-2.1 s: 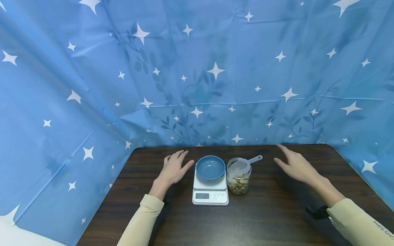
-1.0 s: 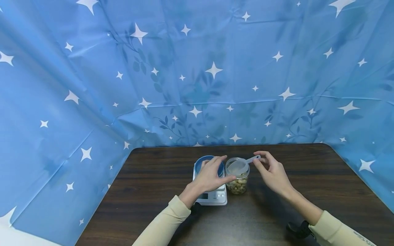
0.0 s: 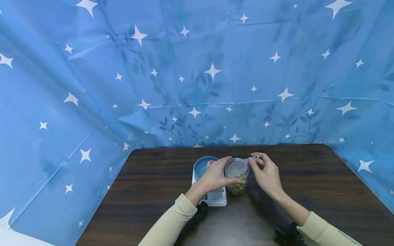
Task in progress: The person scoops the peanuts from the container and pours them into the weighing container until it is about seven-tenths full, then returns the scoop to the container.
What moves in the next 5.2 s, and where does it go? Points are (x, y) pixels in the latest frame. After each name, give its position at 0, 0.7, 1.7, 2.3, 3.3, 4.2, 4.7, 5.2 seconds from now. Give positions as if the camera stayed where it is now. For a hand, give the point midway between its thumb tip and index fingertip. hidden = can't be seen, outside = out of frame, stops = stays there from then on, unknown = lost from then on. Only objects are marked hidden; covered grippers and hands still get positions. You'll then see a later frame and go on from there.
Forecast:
translucent plastic scoop: (241, 165) (242, 161) (244, 153) (241, 155) (240, 159) stops
right hand: (254, 157) (254, 149) (253, 139) (243, 146) (245, 143) (243, 144) (248, 145) (250, 144)

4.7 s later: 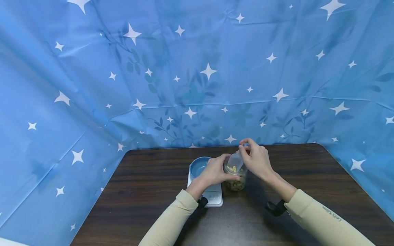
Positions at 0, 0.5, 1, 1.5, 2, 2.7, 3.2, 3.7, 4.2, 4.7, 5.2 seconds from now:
translucent plastic scoop: (236, 159) (237, 159) (238, 158) (240, 158) (241, 157) (244, 155) (247, 154) (248, 154) (248, 154) (247, 153) (245, 151)
scoopful of peanuts: (231, 169) (232, 167) (233, 165) (232, 163) (232, 163) (234, 161) (236, 160) (238, 159) (238, 159) (238, 157) (235, 154)
left hand: (240, 166) (239, 166) (240, 166) (240, 166) (240, 166) (240, 167) (240, 166) (239, 167) (238, 166) (223, 163) (209, 164)
right hand: (244, 145) (246, 144) (248, 145) (254, 144) (255, 144) (260, 143) (265, 143) (268, 144) (269, 144) (267, 143) (265, 140)

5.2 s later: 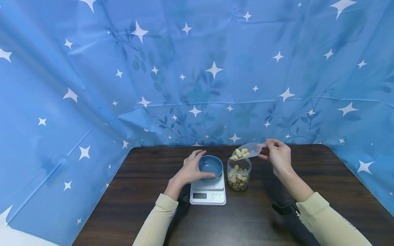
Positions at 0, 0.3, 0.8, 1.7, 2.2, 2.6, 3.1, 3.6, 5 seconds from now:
translucent plastic scoop: (249, 150) (245, 149) (236, 148) (227, 149) (229, 150) (230, 150) (226, 150) (233, 148) (241, 158)
scoopful of peanuts: (239, 154) (235, 152) (226, 152) (221, 154) (225, 154) (226, 154) (203, 169) stops
left hand: (214, 163) (210, 165) (208, 168) (207, 168) (208, 168) (208, 168) (207, 168) (209, 165) (239, 164)
right hand: (270, 140) (265, 138) (255, 137) (241, 136) (245, 135) (245, 135) (238, 135) (248, 131) (244, 149)

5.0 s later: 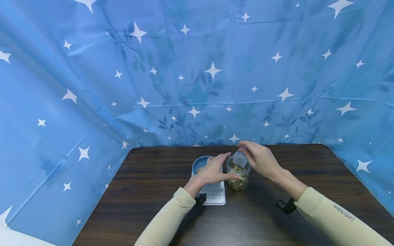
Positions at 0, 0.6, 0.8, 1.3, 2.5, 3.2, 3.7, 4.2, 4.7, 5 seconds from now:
right hand: (243, 149) (241, 150) (241, 149) (243, 146) (247, 144) (254, 143) (256, 142) (259, 142) (263, 141) (265, 141)

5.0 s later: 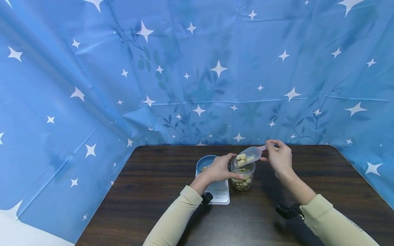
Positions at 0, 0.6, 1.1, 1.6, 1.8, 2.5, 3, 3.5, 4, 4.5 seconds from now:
translucent plastic scoop: (251, 154) (252, 152) (249, 151) (244, 150) (241, 150) (234, 150) (233, 150) (237, 148) (243, 147) (247, 149)
scoopful of peanuts: (243, 160) (243, 156) (241, 155) (235, 153) (233, 153) (227, 156) (212, 169) stops
left hand: (244, 166) (244, 166) (232, 163) (217, 164) (213, 166) (212, 167) (212, 167) (212, 167) (212, 168) (216, 165)
right hand: (270, 141) (271, 139) (270, 139) (264, 138) (261, 137) (251, 136) (249, 134) (253, 132) (261, 130) (264, 131)

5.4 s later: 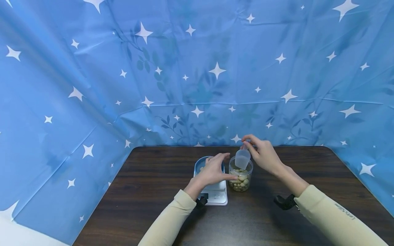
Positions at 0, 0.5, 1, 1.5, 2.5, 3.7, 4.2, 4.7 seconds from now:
translucent plastic scoop: (243, 157) (241, 161) (240, 162) (238, 162) (243, 159) (247, 155) (249, 155) (252, 154)
scoopful of peanuts: hidden hidden hidden (236, 171) (238, 167) (237, 163) (238, 162) (243, 160)
right hand: (247, 143) (240, 151) (241, 149) (244, 146) (254, 142) (265, 140) (269, 142) (272, 142)

